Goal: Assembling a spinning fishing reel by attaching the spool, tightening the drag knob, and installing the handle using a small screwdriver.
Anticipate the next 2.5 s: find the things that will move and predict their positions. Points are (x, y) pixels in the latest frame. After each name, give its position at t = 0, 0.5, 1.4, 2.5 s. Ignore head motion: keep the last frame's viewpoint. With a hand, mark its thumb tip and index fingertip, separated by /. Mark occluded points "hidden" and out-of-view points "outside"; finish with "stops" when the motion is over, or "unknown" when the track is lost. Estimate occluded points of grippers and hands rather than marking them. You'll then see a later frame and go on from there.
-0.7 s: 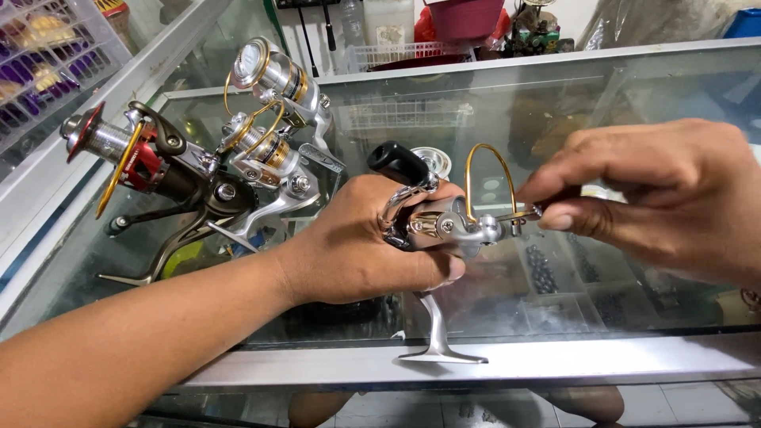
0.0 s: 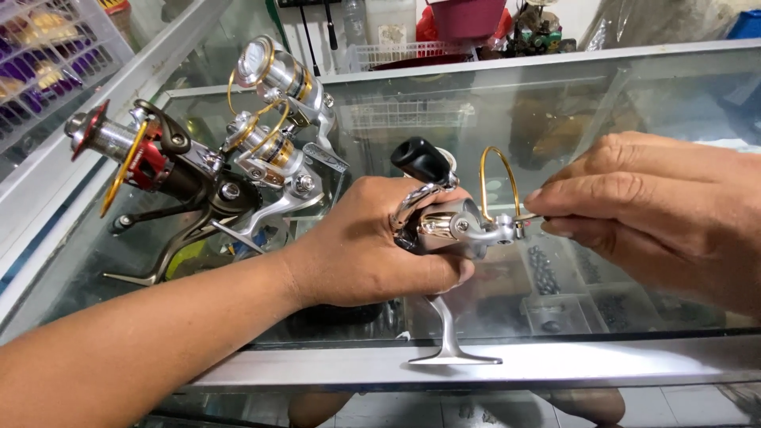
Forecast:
small dark red washer: hidden hidden (529, 221) (546, 202)
right hand: (552, 226)/(533, 193) (549, 229)/(531, 205) (548, 203)/(540, 195) (558, 201)/(550, 189)

